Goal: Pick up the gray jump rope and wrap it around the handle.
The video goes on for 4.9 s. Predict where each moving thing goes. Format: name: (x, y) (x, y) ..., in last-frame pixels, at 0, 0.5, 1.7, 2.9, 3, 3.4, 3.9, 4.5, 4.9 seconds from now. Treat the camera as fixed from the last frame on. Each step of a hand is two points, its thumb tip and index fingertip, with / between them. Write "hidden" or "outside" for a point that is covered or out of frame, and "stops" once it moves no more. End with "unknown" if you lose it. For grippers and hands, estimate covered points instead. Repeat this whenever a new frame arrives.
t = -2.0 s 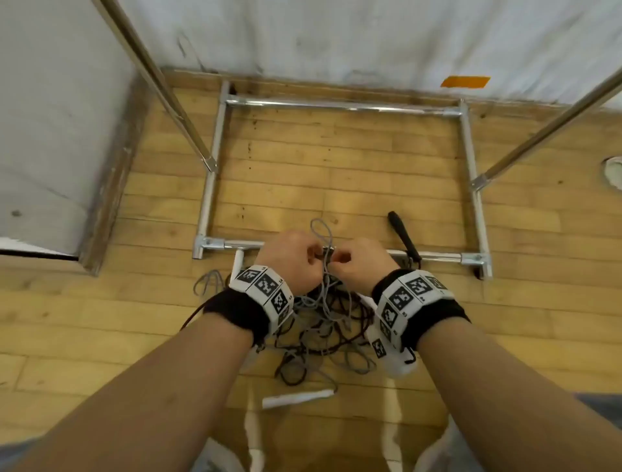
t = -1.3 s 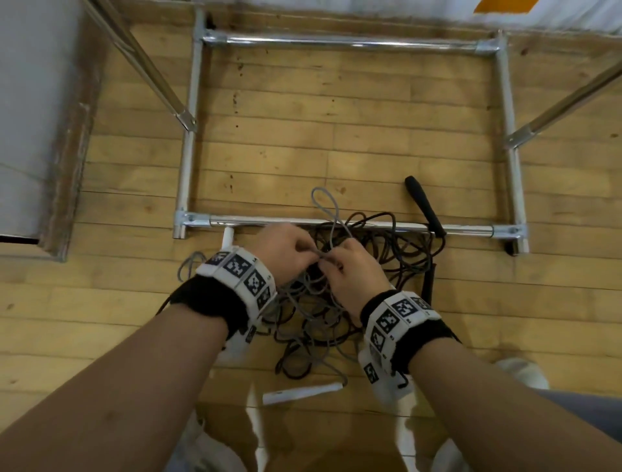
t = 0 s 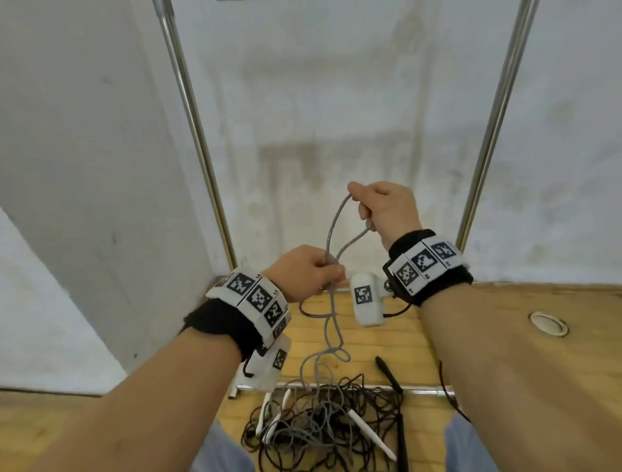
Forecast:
gray jump rope with white handles: (332, 309) (313, 310) (341, 301) (329, 283) (328, 278) (338, 284) (336, 295) (344, 308) (361, 289)
left hand: (341, 266)/(341, 282) (299, 204)/(298, 215) (340, 309)/(341, 311) (299, 226)/(303, 235) (293, 224)/(299, 234) (357, 307)/(360, 307) (336, 268)/(339, 274) (300, 234)/(305, 241) (365, 297)/(369, 294)
right hand: (349, 183)/(354, 207) (300, 285)/(306, 295) (347, 260)/(343, 266) (315, 292)/(326, 303) (322, 286)/(331, 298) (356, 231)/(351, 243) (354, 238)/(344, 263) (329, 282)/(334, 300) (359, 250)/(361, 252)

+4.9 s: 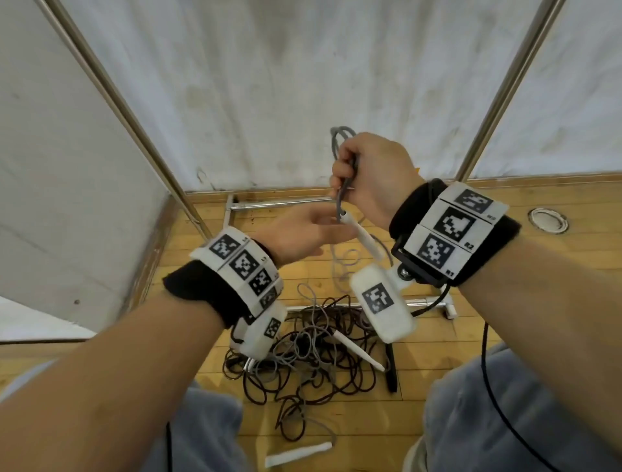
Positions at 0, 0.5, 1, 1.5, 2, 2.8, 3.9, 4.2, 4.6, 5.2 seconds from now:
gray jump rope with white handles: (348, 216) (326, 207) (296, 211) (289, 233) (321, 226) (247, 217) (287, 206) (283, 200) (310, 222) (303, 205)
left hand: (355, 227)/(361, 221) (330, 223)/(341, 216) (271, 171)/(276, 172) (261, 195)/(266, 201) (328, 237)/(320, 251) (243, 126)/(250, 149) (289, 194)/(285, 214) (283, 174)/(287, 188) (321, 241)/(302, 227) (302, 213)/(294, 224)
right hand: (344, 154)/(348, 158) (345, 128)/(345, 132) (296, 235)/(297, 246) (324, 187)/(321, 199) (370, 103)/(362, 111) (283, 254)/(282, 269) (340, 110)/(323, 133) (289, 233)/(284, 243) (327, 165)/(314, 176) (305, 170)/(309, 205)

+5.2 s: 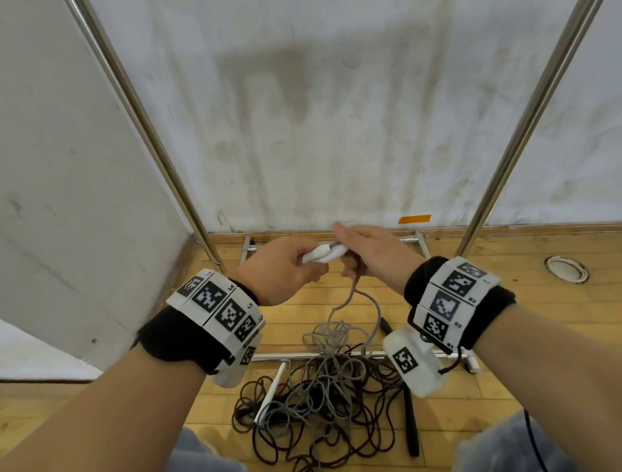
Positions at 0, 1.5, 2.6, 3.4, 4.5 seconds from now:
gray jump rope with white handles: (328, 255) (311, 188) (293, 187) (249, 183) (344, 249)
left hand: (327, 263)/(319, 273) (309, 211)/(312, 217) (298, 192)/(305, 195) (256, 192)/(249, 197) (316, 270)/(330, 274)
right hand: (331, 224)/(334, 256) (362, 183)/(350, 203) (315, 255)/(311, 271) (316, 247)/(346, 272) (356, 204)/(371, 229)

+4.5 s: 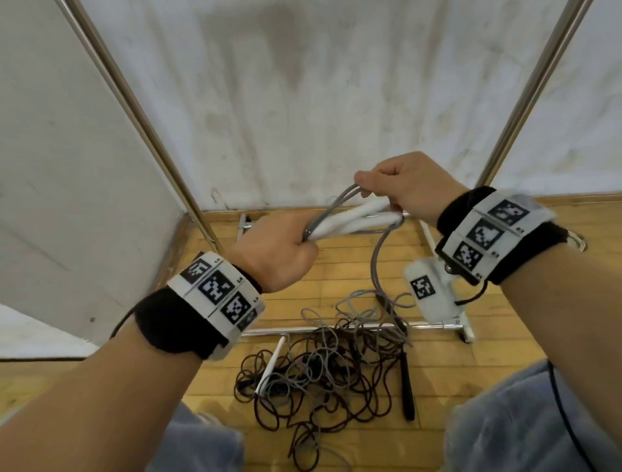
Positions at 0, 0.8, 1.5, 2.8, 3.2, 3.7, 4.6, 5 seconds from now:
gray jump rope with white handles: (340, 220) (296, 185) (306, 211) (347, 226) (321, 170) (291, 177) (312, 218) (315, 228)
left hand: (312, 242)/(325, 246) (295, 191)/(279, 194) (303, 231)/(285, 217) (329, 249)/(327, 238) (313, 196)/(299, 175) (292, 188)/(276, 183) (321, 238)/(292, 227) (292, 239)/(282, 233)
right hand: (352, 172)/(368, 198) (298, 231)/(313, 253) (305, 223)/(313, 252) (353, 192)/(374, 209) (332, 199)/(324, 224) (314, 209)/(311, 234) (311, 226)/(311, 251) (331, 202)/(342, 224)

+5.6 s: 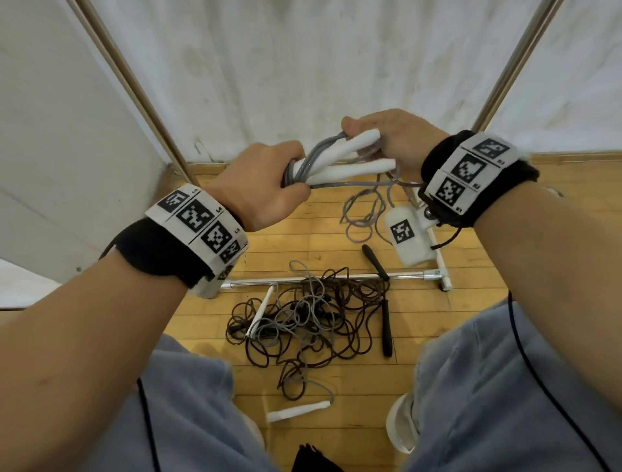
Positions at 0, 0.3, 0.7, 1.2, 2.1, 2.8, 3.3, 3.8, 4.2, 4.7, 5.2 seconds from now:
gray jump rope with white handles: (326, 164) (311, 128) (304, 109) (283, 98) (303, 179) (327, 179) (292, 122) (323, 128) (256, 114) (308, 183) (318, 183)
left hand: (311, 186)/(299, 178) (309, 144)/(287, 136) (303, 127)/(289, 118) (283, 109)/(270, 105) (302, 196)/(297, 175) (316, 196)/(314, 195) (295, 129)/(291, 137) (327, 126)/(305, 139) (257, 120)/(237, 117) (313, 203)/(301, 182) (320, 192)/(299, 189)
right hand: (341, 124)/(353, 144) (307, 148)/(317, 180) (305, 165)/(305, 179) (299, 155)/(300, 175) (312, 154)/(313, 181) (333, 131)/(360, 161) (304, 138)/(306, 163) (303, 185)/(298, 199) (296, 174)/(318, 201) (314, 143)/(321, 163) (328, 142)/(364, 160)

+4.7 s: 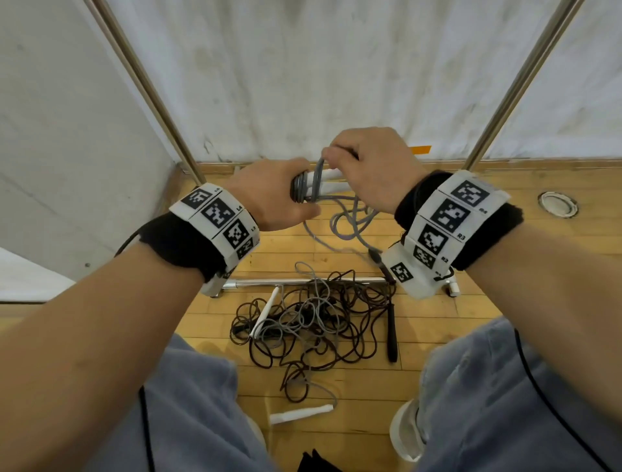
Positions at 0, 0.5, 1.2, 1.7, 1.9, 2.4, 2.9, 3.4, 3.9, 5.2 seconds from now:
gray jump rope with white handles: (317, 184) (328, 183) (299, 119) (292, 124) (315, 142) (273, 112) (305, 163) (334, 194) (330, 143) (307, 144)
left hand: (321, 204)/(310, 183) (329, 193)/(308, 189) (298, 113)/(286, 126) (289, 120)/(287, 139) (314, 129)/(311, 152) (277, 115)/(267, 114) (302, 171)/(291, 153) (351, 211)/(323, 201) (343, 149)/(326, 151) (314, 135)/(303, 150)
right hand: (324, 143)/(330, 163) (338, 143)/(375, 161) (306, 148)/(310, 195) (322, 184)/(344, 143) (298, 189)/(299, 169) (315, 165)/(323, 187) (324, 164)/(343, 185) (324, 143)/(338, 160) (333, 144)/(340, 162) (296, 194)/(295, 166)

